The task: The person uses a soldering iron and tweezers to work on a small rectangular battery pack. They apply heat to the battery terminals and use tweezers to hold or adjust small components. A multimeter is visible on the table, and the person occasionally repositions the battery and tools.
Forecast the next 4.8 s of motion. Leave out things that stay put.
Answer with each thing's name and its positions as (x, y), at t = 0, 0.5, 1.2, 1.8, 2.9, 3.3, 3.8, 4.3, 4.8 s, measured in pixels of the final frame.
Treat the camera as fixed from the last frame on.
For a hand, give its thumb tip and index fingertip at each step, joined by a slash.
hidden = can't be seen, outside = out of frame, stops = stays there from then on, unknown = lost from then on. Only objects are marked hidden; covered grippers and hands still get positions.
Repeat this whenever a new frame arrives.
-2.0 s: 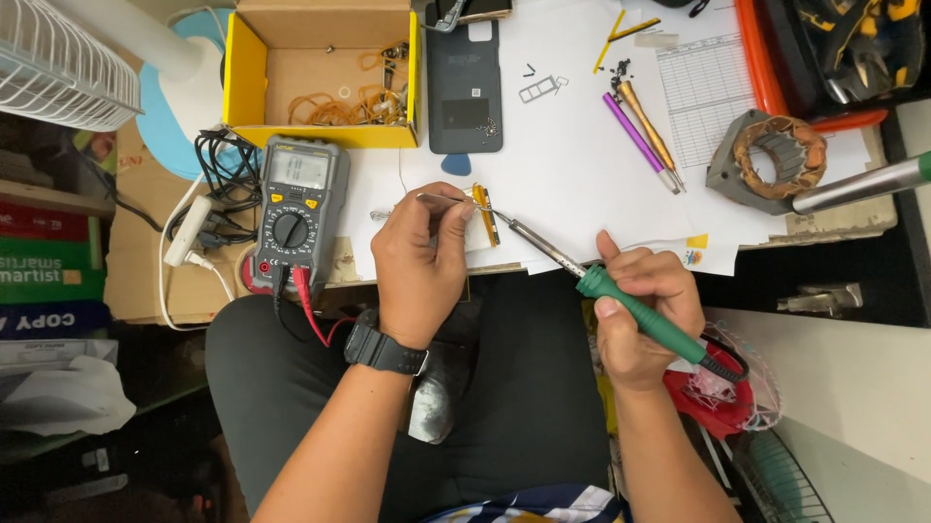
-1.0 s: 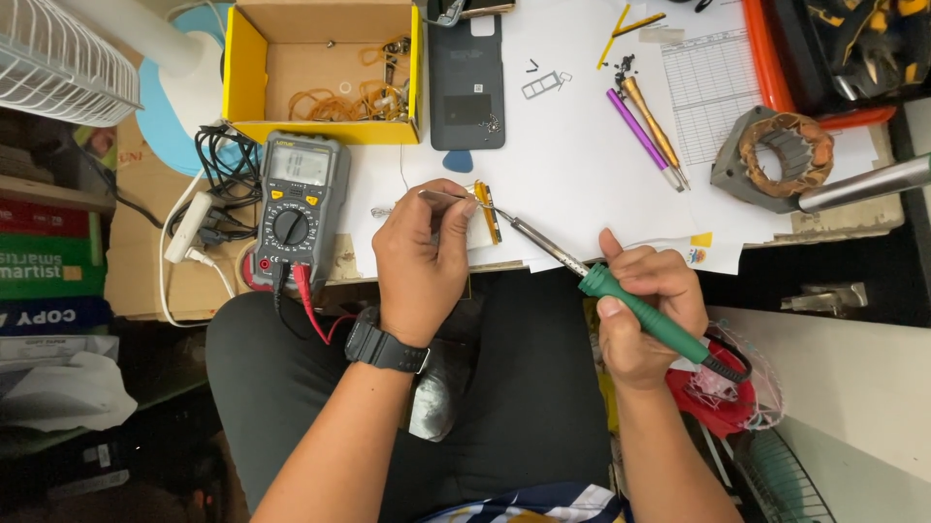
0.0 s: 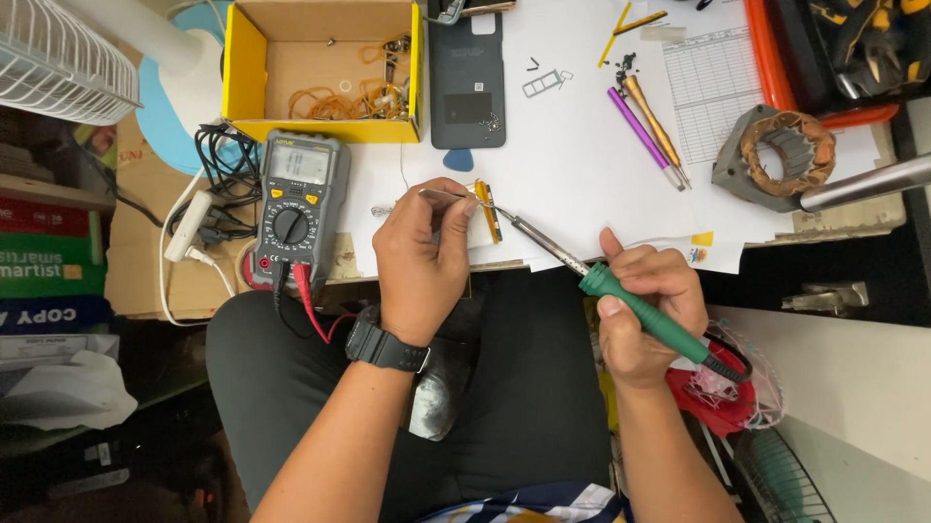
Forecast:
green-handled soldering iron: (608, 288) (612, 288) (590, 304) stops
right hand: (604, 287)/(628, 289) (612, 290)/(634, 291) (587, 311)/(612, 315) (579, 309)/(601, 313) stops

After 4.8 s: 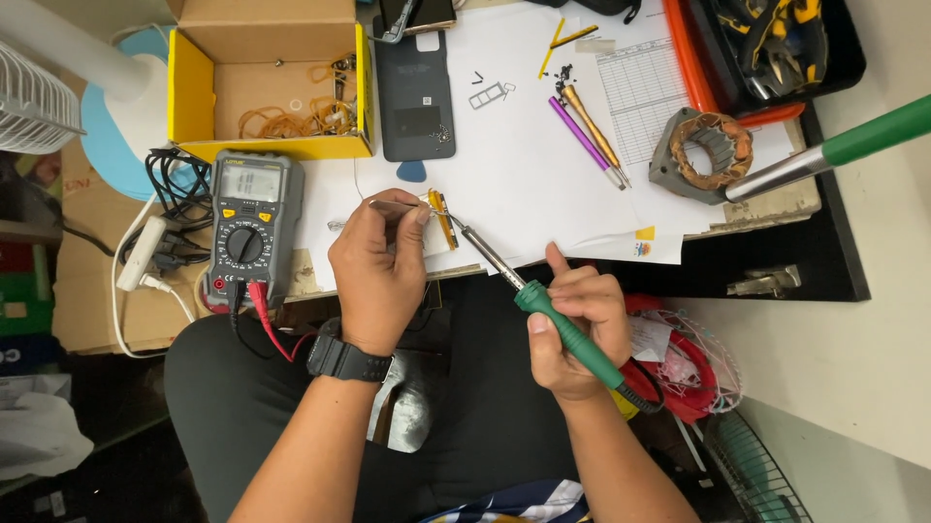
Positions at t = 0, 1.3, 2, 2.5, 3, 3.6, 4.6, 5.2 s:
green-handled soldering iron: (538, 302) (537, 301) (549, 297) (564, 286) (572, 260) (586, 247) (729, 291) (758, 298)
metal tweezers: (402, 206) (401, 206) (403, 205) (392, 208) (390, 203) (378, 201) stops
left hand: (416, 206)/(412, 214) (415, 207)/(412, 212) (418, 205)/(412, 213) (407, 210)/(406, 205) (401, 204)/(400, 198) (384, 203)/(390, 196) (396, 202)/(394, 202) (394, 200)/(390, 200)
right hand: (534, 309)/(554, 311) (535, 307)/(553, 309) (549, 302)/(568, 302) (571, 298)/(584, 289) (583, 267)/(596, 259) (605, 252)/(605, 249) (706, 316)/(717, 303) (745, 315)/(774, 318)

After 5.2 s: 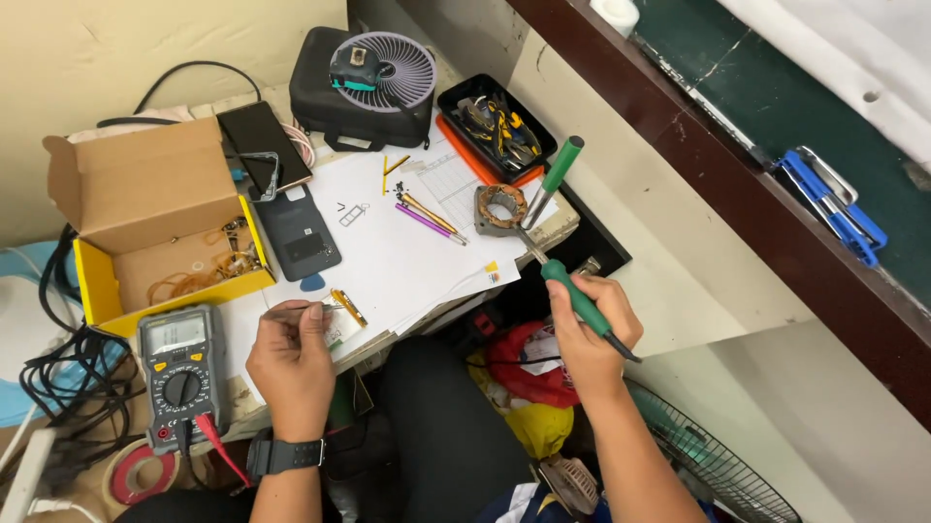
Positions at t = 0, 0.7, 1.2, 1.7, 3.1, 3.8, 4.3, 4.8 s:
green-handled soldering iron: (557, 275) (545, 207) (526, 175) (510, 183) (504, 191) stops
metal tweezers: (301, 311) (287, 313) (287, 313) (291, 312) (400, 283) (406, 278) (419, 269) (405, 269)
left hand: (312, 308)/(308, 310) (298, 312)/(294, 309) (298, 313)/(294, 309) (297, 313)/(293, 308) (288, 328)/(285, 312) (288, 328)/(292, 314) (301, 314)/(302, 297) (360, 276)/(364, 266)
right hand: (555, 287)/(570, 282) (529, 203)/(546, 208) (497, 184)/(530, 173) (488, 218)/(532, 176) (390, 295)/(393, 281) (392, 291)/(395, 279) (406, 280)/(411, 265) (393, 281)/(392, 265)

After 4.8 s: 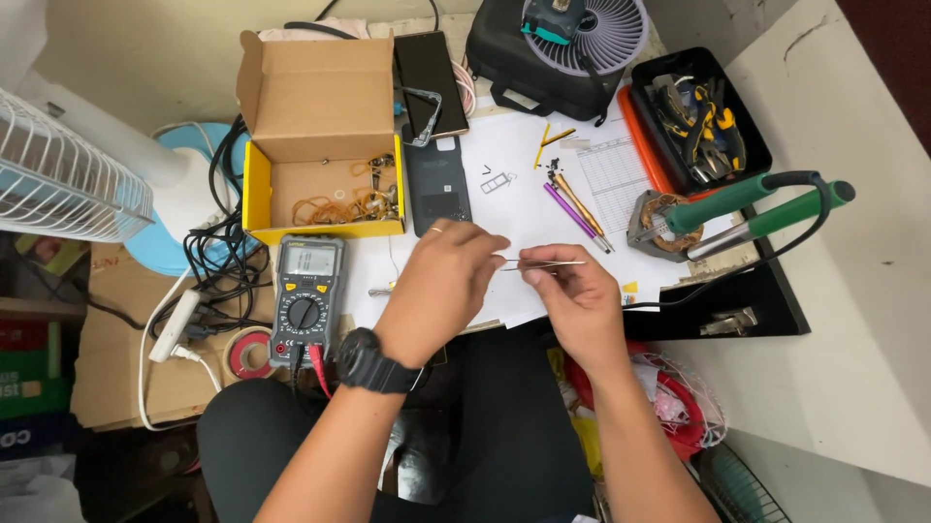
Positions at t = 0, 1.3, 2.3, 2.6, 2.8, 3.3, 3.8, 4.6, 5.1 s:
metal tweezers: (547, 263) (556, 249) (541, 251) (546, 243) (546, 238) (536, 234) (548, 244) (528, 255) (499, 251)
silver battery pack with yellow-taped end: (449, 295) (449, 295) (449, 295) (449, 295) (449, 295) (449, 295) (449, 295) (442, 294) (425, 273)
left hand: (499, 257)/(506, 247) (480, 230)/(489, 234) (506, 252)/(513, 248) (501, 248)/(514, 244) (495, 244)/(508, 241) (495, 243)/(498, 239) (443, 227)/(440, 237) (440, 334)/(433, 263) (434, 308)/(407, 244)
right hand: (530, 272)/(534, 254) (540, 253)/(544, 245) (527, 257)/(524, 246) (535, 251)/(529, 239) (534, 246)/(531, 232) (519, 239)/(519, 226) (544, 238)/(541, 235) (530, 249)/(521, 247) (493, 258)/(496, 245)

